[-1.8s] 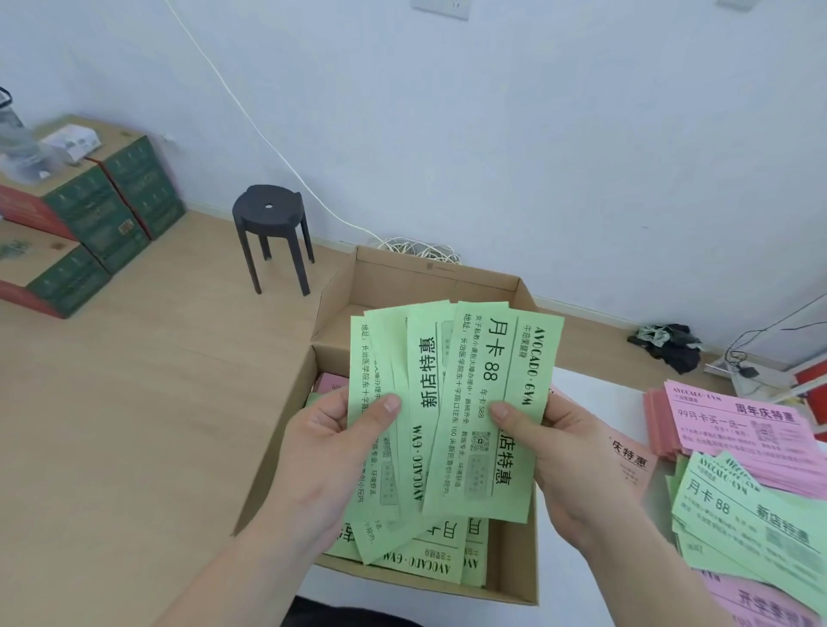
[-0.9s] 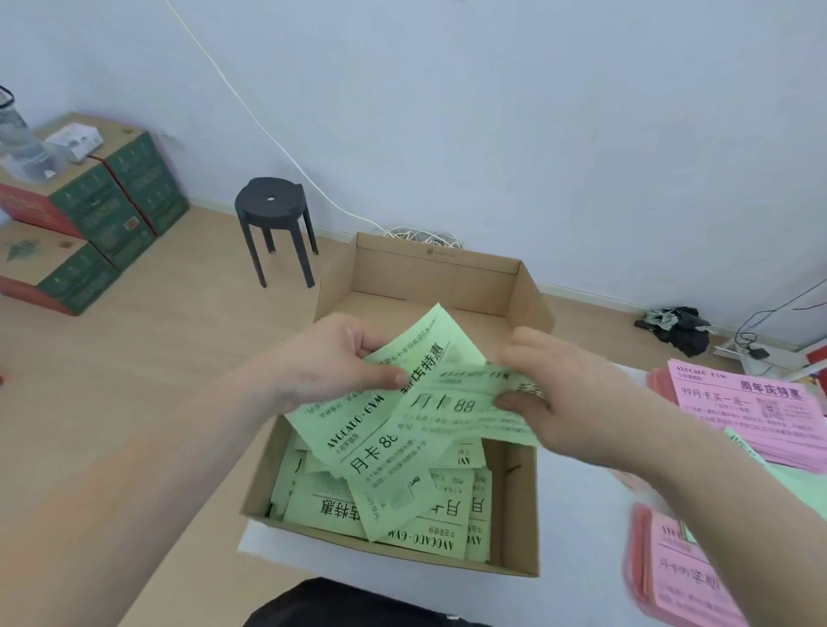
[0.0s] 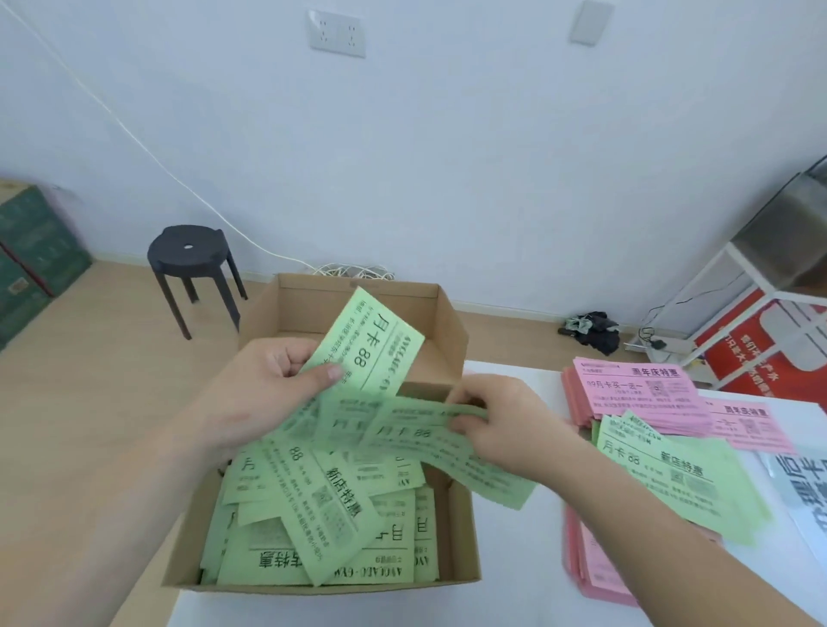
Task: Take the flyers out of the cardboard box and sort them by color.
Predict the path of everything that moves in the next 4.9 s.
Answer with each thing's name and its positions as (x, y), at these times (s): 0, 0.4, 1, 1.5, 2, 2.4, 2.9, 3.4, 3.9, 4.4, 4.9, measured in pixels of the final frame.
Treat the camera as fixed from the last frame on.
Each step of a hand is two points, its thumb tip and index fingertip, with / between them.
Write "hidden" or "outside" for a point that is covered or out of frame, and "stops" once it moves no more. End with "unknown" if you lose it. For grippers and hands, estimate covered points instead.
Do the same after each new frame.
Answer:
bunch of green flyers: (433, 437) (454, 400) (446, 402) (414, 459) (398, 431) (372, 475) (395, 461) (422, 412) (418, 411) (395, 490) (387, 463)
left hand: (342, 368)/(359, 368) (302, 395)/(316, 389) (328, 383)/(335, 381) (366, 465)/(386, 458) (330, 480)/(337, 467) (352, 451)/(336, 450) (320, 448)/(323, 410) (296, 452)/(304, 431) (258, 447)/(265, 458) (325, 417)/(327, 408) (322, 440)/(313, 389)
right hand: (452, 417)/(452, 420) (469, 395)/(466, 391) (443, 369)/(440, 372) (420, 422)/(428, 438) (414, 398)/(435, 420) (340, 453)/(351, 460) (398, 432)/(401, 425) (437, 397)/(446, 402) (427, 394)/(439, 407) (338, 422)/(350, 450) (406, 437)/(408, 448)

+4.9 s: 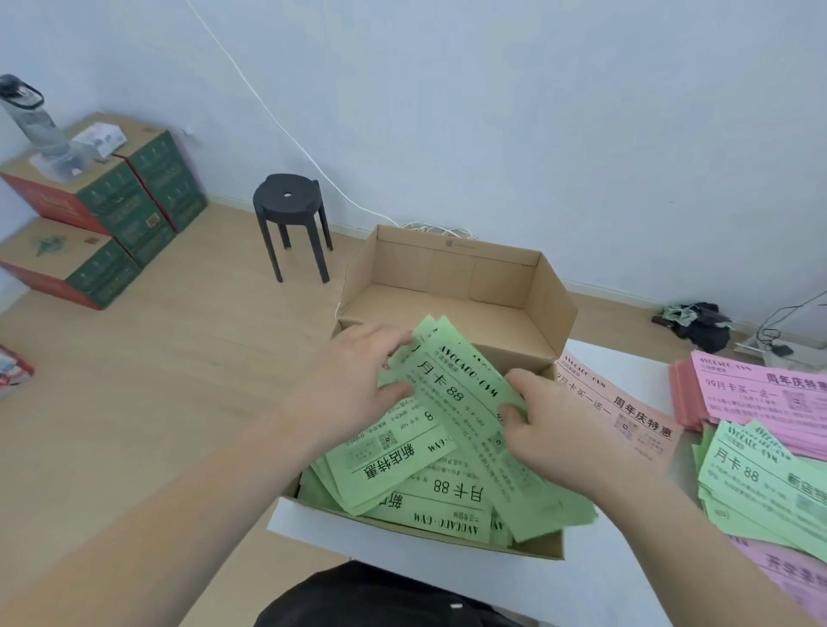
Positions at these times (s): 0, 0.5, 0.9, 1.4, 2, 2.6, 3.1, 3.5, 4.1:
bunch of green flyers: (485, 427) (515, 408) (536, 402) (514, 399) (538, 422) (534, 424) (523, 417) (530, 409) (477, 446)
left hand: (421, 393)/(415, 343) (403, 450)/(390, 383) (370, 393)/(371, 387) (383, 394)/(398, 380) (452, 400)/(426, 401) (435, 442)/(384, 370) (393, 389)/(399, 388) (387, 376)/(407, 360) (417, 436)/(434, 435)
right hand: (506, 405)/(509, 416) (545, 392)/(532, 398) (563, 389)/(541, 386) (531, 382)/(510, 374) (555, 397)/(550, 399) (551, 395)/(539, 388) (538, 387)/(530, 391) (526, 378)/(509, 373) (469, 401)/(472, 412)

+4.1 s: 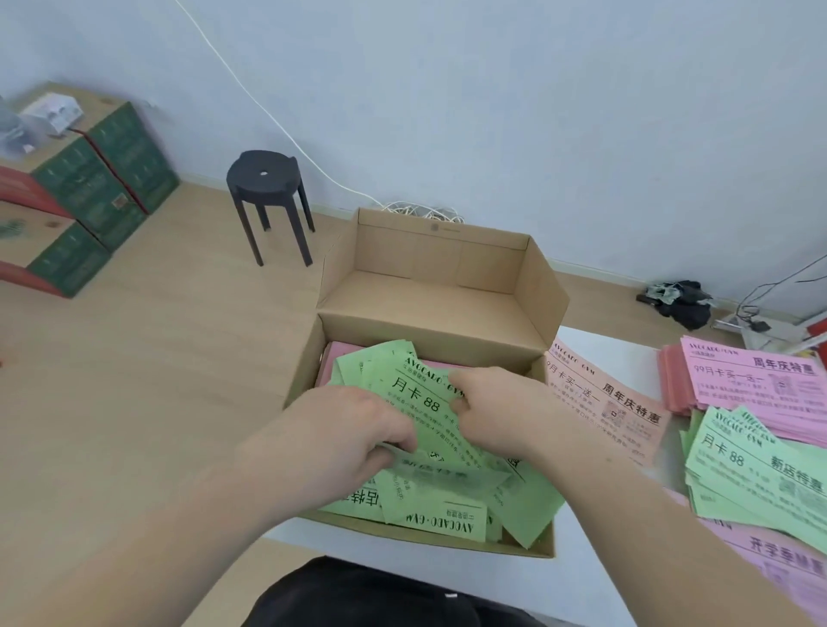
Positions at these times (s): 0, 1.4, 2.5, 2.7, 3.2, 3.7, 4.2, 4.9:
bunch of green flyers: (465, 446) (409, 463) (503, 389) (501, 385) (479, 388) (478, 372) (475, 376) (441, 374)
left hand: (402, 440)/(420, 438) (356, 462)/(360, 445) (395, 428)/(376, 405) (346, 407)/(347, 392) (338, 415)/(353, 400) (332, 408)/(360, 395) (351, 413)/(376, 410) (256, 349)/(288, 336)
right hand: (457, 399)/(460, 411) (453, 459)/(450, 445) (517, 379)/(514, 375) (510, 377)/(506, 369) (479, 364)/(469, 375) (481, 352)/(458, 358) (472, 362)/(451, 364) (461, 353)/(459, 355)

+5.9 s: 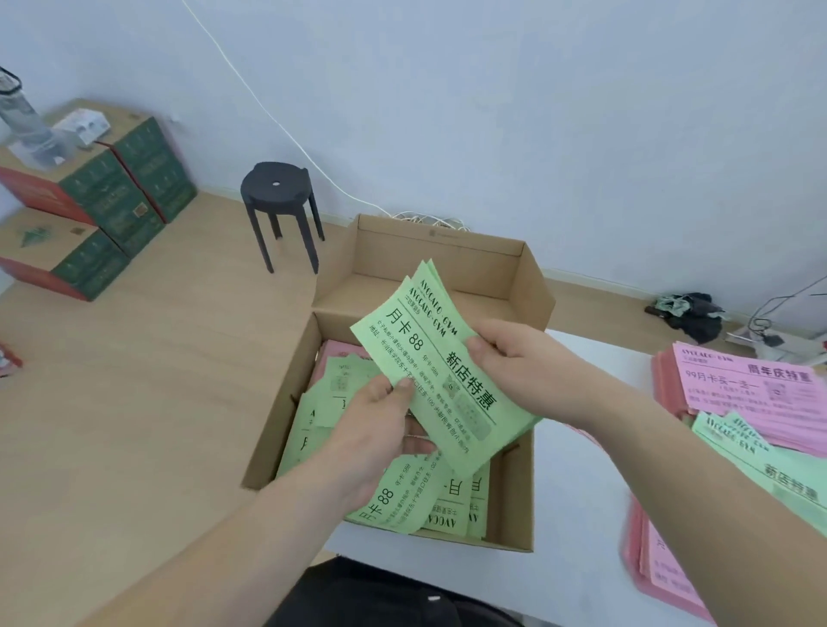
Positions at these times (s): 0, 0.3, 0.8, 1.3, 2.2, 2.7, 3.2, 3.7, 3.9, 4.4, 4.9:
bunch of green flyers: (442, 368) (450, 375) (462, 379) (496, 375) (496, 466) (545, 404) (584, 451) (725, 512) (690, 500) (637, 507) (662, 498)
left hand: (405, 380)/(425, 385) (424, 370)/(445, 377) (416, 438)/(383, 410) (393, 434)/(400, 436) (400, 398)/(406, 352) (380, 350)/(402, 344) (508, 443)/(594, 438) (782, 572)/outside (738, 565)/outside (781, 531)/(797, 497) outside
right hand: (470, 335)/(476, 367) (473, 349)/(498, 384) (486, 375)/(491, 370) (510, 362)/(520, 375) (495, 415)/(485, 408) (576, 387)/(576, 389) (618, 424)/(595, 415) (813, 528)/(778, 502) outside/(814, 542) (796, 527)/(795, 538) outside

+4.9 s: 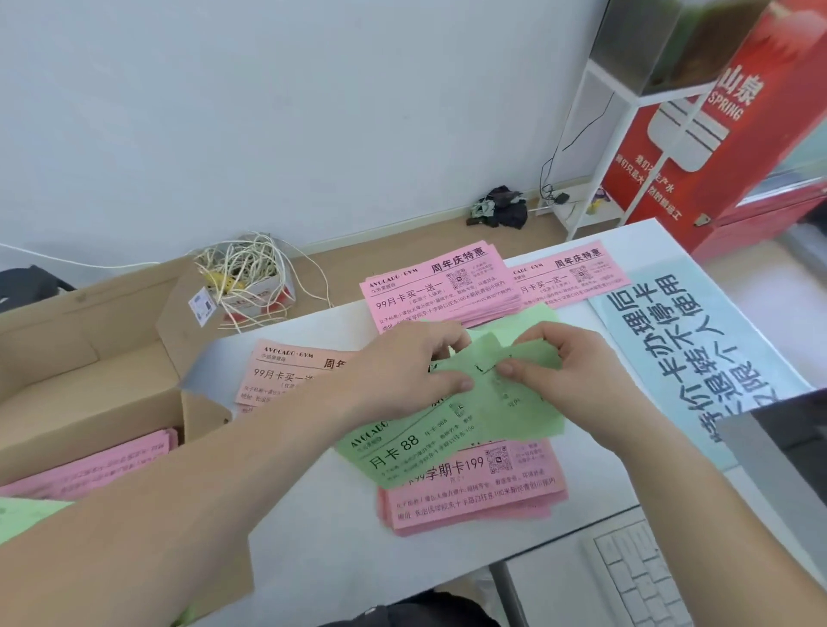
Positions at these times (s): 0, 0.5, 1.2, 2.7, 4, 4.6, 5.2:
bunch of green flyers: (452, 411) (490, 397) (525, 361) stops
bunch of green flyers: hidden hidden hidden outside (44, 485) (55, 540) outside
left hand: (474, 383)/(470, 362) (426, 353)/(431, 358) (228, 421)/(238, 411) outside (45, 575)/outside outside (14, 557)/outside
right hand: (499, 366)/(510, 357) (549, 360)/(533, 328) (253, 424)/(245, 421) (77, 574)/(68, 568) (67, 476)/(84, 478) (36, 511)/(24, 514) outside

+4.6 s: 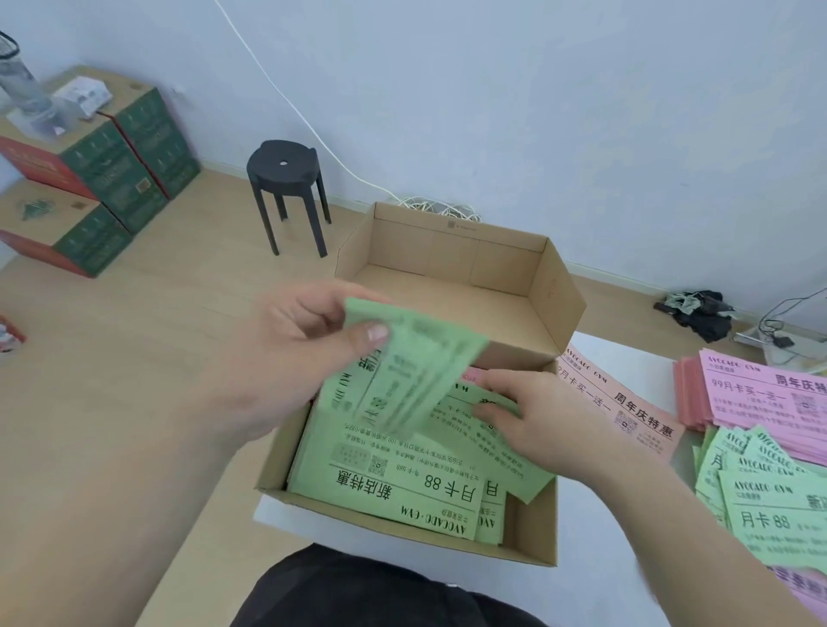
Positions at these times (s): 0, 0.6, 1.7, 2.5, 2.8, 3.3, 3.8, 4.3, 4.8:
bunch of green flyers: (485, 433) (479, 451) (532, 396) (457, 392) (475, 396) (525, 392) (493, 369) (762, 514) (691, 532)
left hand: (392, 338)/(395, 312) (476, 432)/(474, 410) (378, 483)/(385, 467) (428, 402)/(410, 387) (417, 372)/(441, 375) (372, 331)/(399, 326) (446, 322)/(459, 347) (677, 444)/(615, 340) (675, 526)/(679, 523)
right hand: (477, 402)/(463, 397) (486, 384)/(453, 412) (567, 404)/(576, 428) (497, 381)/(472, 378) (496, 386)/(491, 368) (543, 381)/(531, 364) (544, 366)/(520, 385) (753, 501)/(735, 458) (729, 561)/(729, 538)

